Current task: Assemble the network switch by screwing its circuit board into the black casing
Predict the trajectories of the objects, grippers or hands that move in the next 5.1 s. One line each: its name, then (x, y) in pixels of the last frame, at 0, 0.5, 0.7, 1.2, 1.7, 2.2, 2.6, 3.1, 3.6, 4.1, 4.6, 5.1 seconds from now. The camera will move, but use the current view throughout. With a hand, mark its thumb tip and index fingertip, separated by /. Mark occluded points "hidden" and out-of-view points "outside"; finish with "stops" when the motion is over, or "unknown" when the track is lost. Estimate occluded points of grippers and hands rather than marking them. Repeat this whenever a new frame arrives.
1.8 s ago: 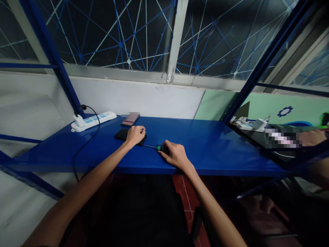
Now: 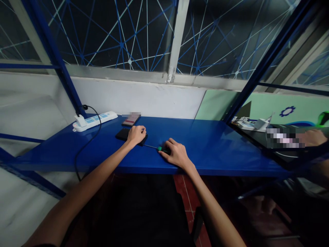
green and black screwdriver: (159, 148) (159, 148) (160, 148) (159, 148) (159, 147) (160, 148) (159, 147) (159, 146) (161, 145) (161, 144) (161, 145) (163, 142)
left hand: (145, 130)/(146, 130) (144, 130)/(146, 130) (145, 130)/(146, 130) (145, 130)/(146, 130) (146, 129)/(145, 133) (146, 128)/(144, 134) (147, 129)/(145, 133) (140, 146)/(148, 132) (144, 146)/(149, 130) (146, 145)/(149, 131) (143, 139)/(148, 129) (148, 139)/(149, 137)
right hand: (160, 151)/(165, 149) (161, 148)/(163, 148) (160, 150)/(165, 149) (160, 151)/(165, 149) (161, 149)/(164, 148) (162, 152)/(164, 148) (161, 148)/(163, 148) (160, 147)/(164, 147) (159, 146)/(164, 145) (160, 147)/(165, 144) (161, 145)/(167, 146) (163, 141)/(168, 144)

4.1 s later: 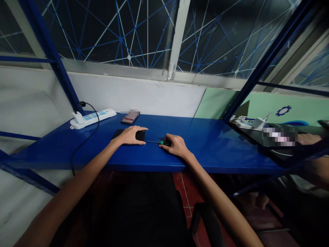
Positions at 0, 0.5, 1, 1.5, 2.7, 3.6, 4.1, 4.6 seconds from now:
green and black screwdriver: (161, 142) (161, 143) (163, 140) (165, 138) stops
left hand: (145, 143)/(148, 129) (143, 137)/(148, 127) (148, 137)/(149, 135) (147, 132)/(149, 132) (151, 134)/(151, 134) (152, 128)/(153, 126) (129, 141)/(134, 134) (137, 134)/(133, 130)
right hand: (160, 145)/(165, 142) (161, 143)/(167, 144) (163, 140)/(168, 142) (164, 138)/(170, 142) stops

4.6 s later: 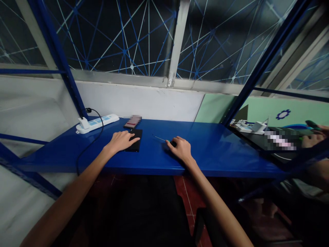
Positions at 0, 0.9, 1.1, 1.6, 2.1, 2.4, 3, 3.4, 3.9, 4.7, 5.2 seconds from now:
black network switch: (131, 140) (138, 141) stops
left hand: (139, 138)/(135, 134) (143, 134)/(142, 139) (144, 134)/(142, 139) (144, 133)/(141, 138) stops
right hand: (167, 140)/(172, 145) (166, 145)/(170, 151) (165, 145)/(170, 151) stops

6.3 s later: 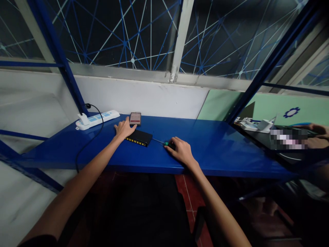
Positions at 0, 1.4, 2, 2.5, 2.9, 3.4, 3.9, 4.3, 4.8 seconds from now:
green and black screwdriver: (166, 143) (168, 137) (169, 137) (168, 138) (168, 136) stops
left hand: (136, 125)/(128, 117) (155, 142)/(154, 130) stops
right hand: (166, 146)/(170, 145) (168, 139)/(172, 137) (169, 137)/(174, 140) (166, 139)/(171, 138) (168, 137)/(171, 138) (167, 136)/(170, 135) (168, 137)/(173, 137) (167, 136)/(171, 137) (169, 137)/(172, 135)

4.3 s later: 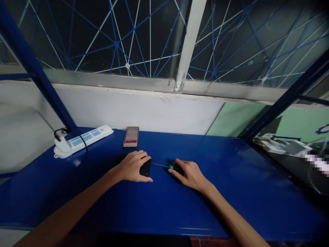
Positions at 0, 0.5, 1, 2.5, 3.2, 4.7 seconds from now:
right hand: (171, 170)/(175, 169) (173, 170)/(177, 165) (171, 168)/(176, 166) (169, 171)/(176, 169) (171, 170)/(178, 168) (173, 171)/(182, 170)

